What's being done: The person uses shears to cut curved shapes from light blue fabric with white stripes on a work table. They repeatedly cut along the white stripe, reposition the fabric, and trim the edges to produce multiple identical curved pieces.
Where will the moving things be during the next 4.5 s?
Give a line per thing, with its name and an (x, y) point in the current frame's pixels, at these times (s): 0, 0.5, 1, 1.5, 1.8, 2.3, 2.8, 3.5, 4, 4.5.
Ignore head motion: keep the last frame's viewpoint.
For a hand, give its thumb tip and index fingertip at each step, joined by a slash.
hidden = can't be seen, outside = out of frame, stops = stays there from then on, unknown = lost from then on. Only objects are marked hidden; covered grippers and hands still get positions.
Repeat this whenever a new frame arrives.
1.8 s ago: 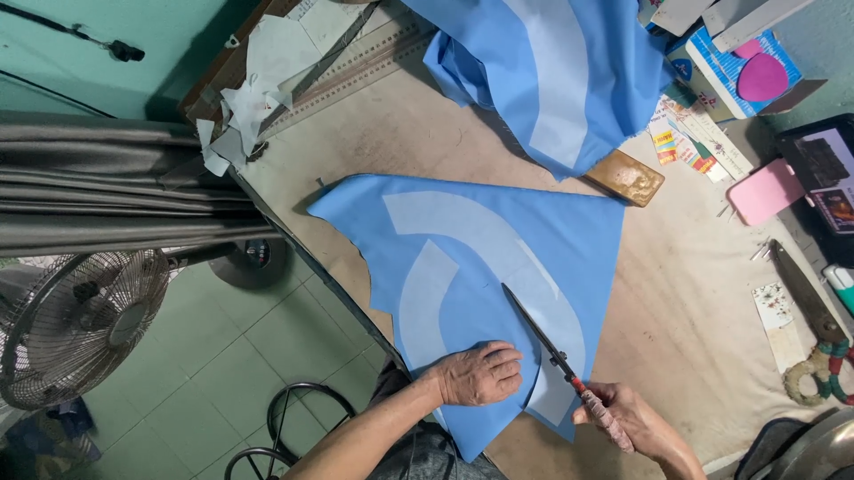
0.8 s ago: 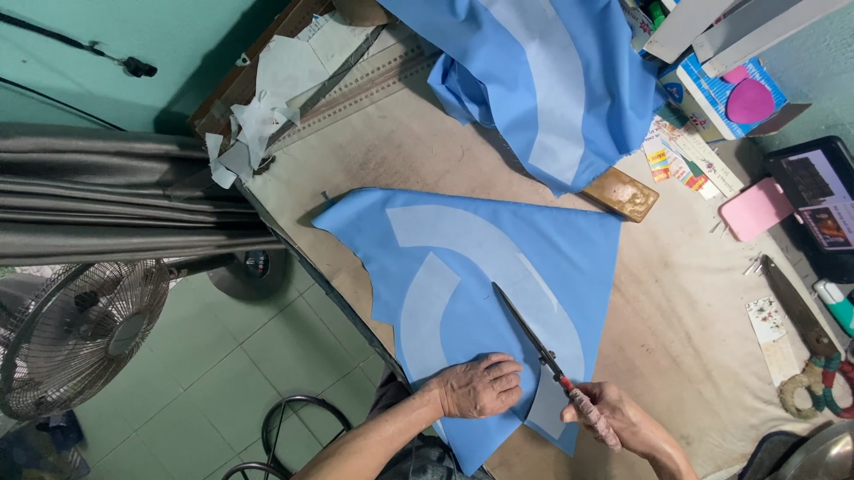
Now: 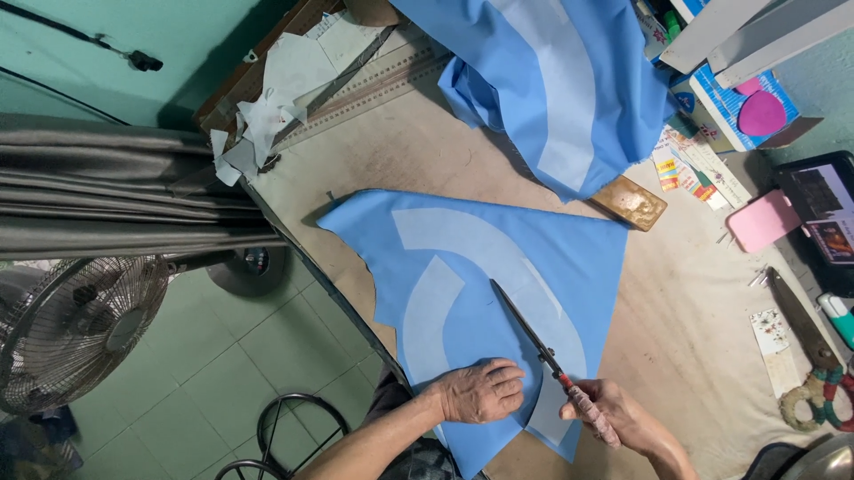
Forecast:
large shears with red wrapped handles: (554, 365) (553, 358) (552, 353) (551, 351) (552, 344) (552, 338) (561, 328) (558, 316) (555, 314) (548, 303)
light blue fabric with curved white stripe: (488, 307) (488, 305) (487, 307) (484, 307) (485, 303) (483, 301) (477, 297) (471, 296) stops
left hand: (520, 401)/(519, 395) (520, 401)/(518, 396) (518, 404)/(515, 400) (516, 404)/(511, 400) (516, 401)/(512, 398) (443, 300)/(432, 284) (432, 278)/(408, 242) stops
right hand: (580, 380)/(565, 410) (577, 370)/(560, 407) (579, 370)/(564, 400) (570, 377)/(563, 388) (573, 370)/(566, 385) (578, 371)/(579, 381) (598, 366)/(597, 372) (588, 357)/(595, 359) (581, 352)/(593, 357) (576, 332)/(589, 345)

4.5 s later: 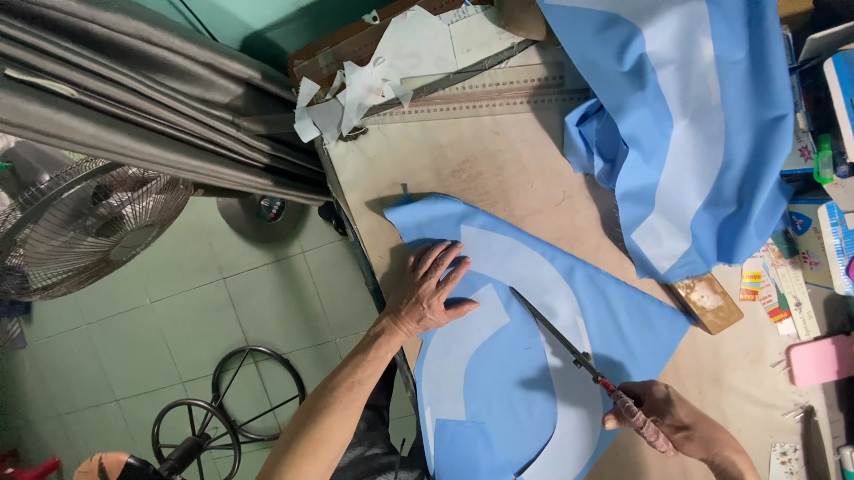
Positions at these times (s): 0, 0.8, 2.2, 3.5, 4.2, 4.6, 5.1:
large shears with red wrapped handles: (588, 367) (590, 366) (593, 340) (587, 323) (578, 313) (571, 308) (562, 304)
left hand: (481, 303)/(468, 260) (480, 302)/(466, 260) (478, 303)/(460, 250) (476, 303)/(458, 255) (477, 304)/(456, 251) stops
right hand: (616, 409)/(618, 423) (615, 403)/(632, 422) (618, 371)/(644, 393) (619, 355)/(644, 362) (605, 339)/(635, 356) (600, 327)/(619, 357) (591, 321)/(621, 333)

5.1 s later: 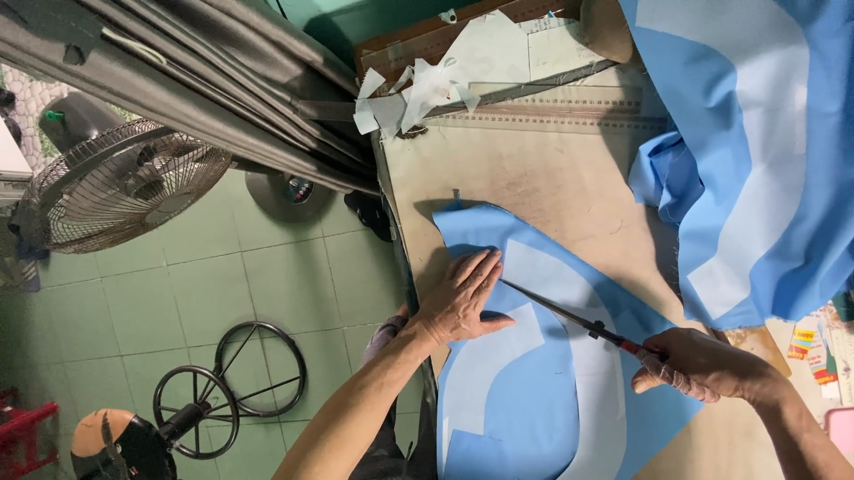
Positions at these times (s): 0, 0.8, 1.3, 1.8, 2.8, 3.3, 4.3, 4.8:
large shears with red wrapped handles: (607, 335) (601, 328) (600, 327) (598, 324) (572, 370) (517, 388) (485, 378) (486, 378)
light blue fabric with curved white stripe: (542, 351) (541, 348) (541, 349) (540, 347) (567, 383) (560, 391) stops
left hand: (517, 321)/(501, 263) (513, 314)/(495, 256) (512, 314)/(492, 255) (512, 313)/(492, 255) (479, 288)/(500, 261) (507, 269)/(518, 262) (521, 271)/(539, 254) (520, 271)/(538, 253)
right hand: (638, 358)/(668, 375) (645, 353)/(666, 363) (633, 348)/(665, 365) (624, 348)/(649, 368) (592, 412)/(602, 436) (507, 417)/(501, 441) (469, 408)/(456, 417) (466, 413)/(458, 422)

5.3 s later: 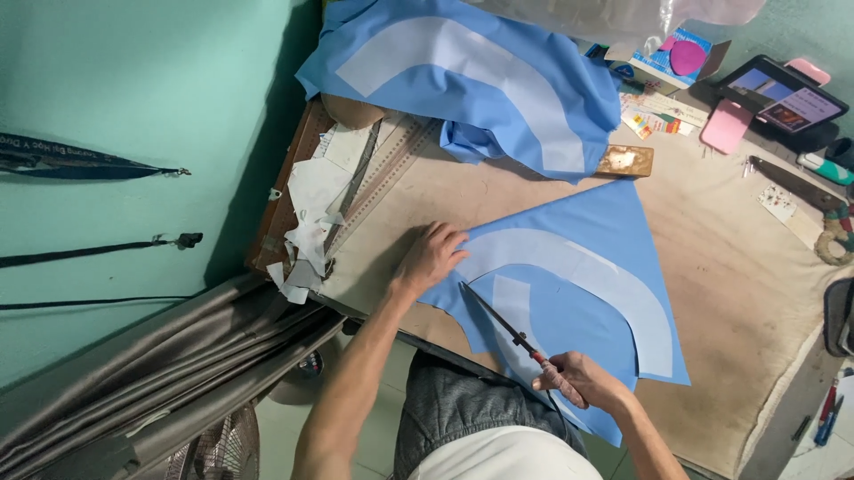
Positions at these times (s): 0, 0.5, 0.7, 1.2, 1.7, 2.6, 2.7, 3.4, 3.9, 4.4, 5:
large shears with red wrapped handles: (526, 345) (520, 342) (521, 343) (520, 340) (516, 336) (504, 328) (504, 329) (495, 320) (489, 310) (495, 321) (754, 340)
left hand: (467, 256)/(462, 245) (433, 281)/(432, 273) (434, 280)/(431, 272) (434, 280)/(428, 272) (430, 278)/(424, 271) (424, 277)/(419, 270) (423, 277)/(418, 270) (418, 275)/(412, 265) (417, 271)/(409, 259) (419, 272)/(411, 258) (420, 266)/(416, 255)
right hand: (547, 355)/(533, 383) (540, 352)/(527, 379) (545, 349)/(524, 375) (544, 350)/(526, 375) (542, 345)/(532, 366) (529, 336)/(511, 363) (529, 336)/(510, 363) (516, 326)/(498, 353) (509, 319)/(489, 343) (512, 331)/(501, 351) (739, 372)/(728, 370)

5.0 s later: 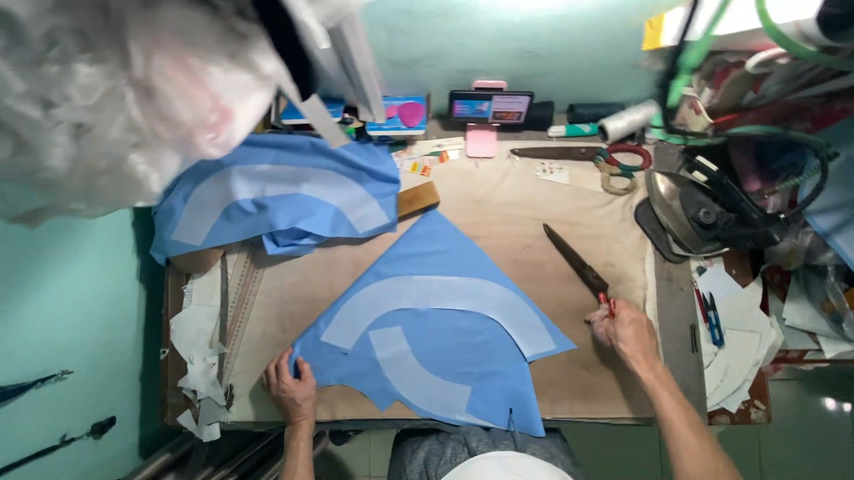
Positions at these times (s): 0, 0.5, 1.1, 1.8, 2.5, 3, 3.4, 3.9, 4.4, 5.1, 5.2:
light blue fabric with curved white stripe: (438, 333) (433, 359) (434, 370) (441, 367) (428, 373) (379, 367) (450, 365) (412, 368) (427, 358) stops
arch-shaped blue fabric piece with white stripe: (438, 276) (441, 280) (463, 243) (466, 211) stops
left hand: (296, 357)/(289, 349) (348, 290)/(343, 282) (418, 219)/(415, 218) (366, 376)/(340, 360) (312, 371)/(304, 376) (415, 388)/(428, 367) (343, 393)/(347, 387) (329, 331)/(326, 324) (333, 320)/(330, 311) (338, 335)/(306, 312) (354, 347)/(324, 323)
right hand: (607, 317)/(599, 320) (593, 311)/(600, 299) (539, 273)/(547, 270) (429, 359)/(418, 350) (362, 365)/(357, 361) (308, 352)/(319, 350) (552, 319)/(563, 298) (554, 342)/(570, 341) (572, 336)/(580, 339) (606, 315)/(613, 306) (603, 314)/(611, 303)

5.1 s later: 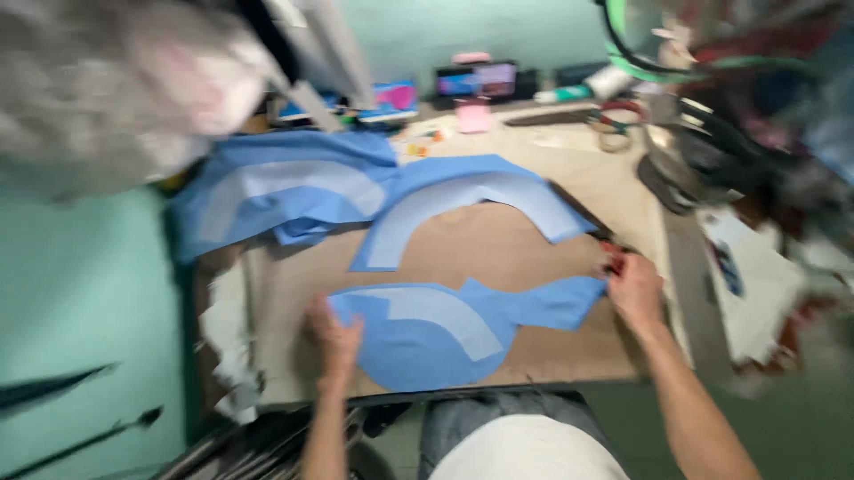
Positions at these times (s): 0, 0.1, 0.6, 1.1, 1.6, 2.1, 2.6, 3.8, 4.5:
large shears with red wrapped handles: (604, 240) (602, 238) (639, 248) (593, 373) (549, 417) (538, 420) (540, 411) (541, 406) (535, 389)
light blue fabric with curved white stripe: (438, 329) (438, 328) (439, 327) (419, 325) stops
left hand: (354, 316)/(321, 295) (370, 325)/(338, 303) (364, 329)/(358, 319) (363, 343)/(350, 335) (471, 335)/(462, 321) stops
right hand: (616, 273)/(622, 263) (613, 273)/(620, 261) (649, 276)/(664, 288) (612, 407)/(602, 396) (561, 451)/(561, 465) (555, 450)/(551, 453) (557, 440)/(554, 442) (561, 438)/(552, 436) (562, 411)/(551, 415)

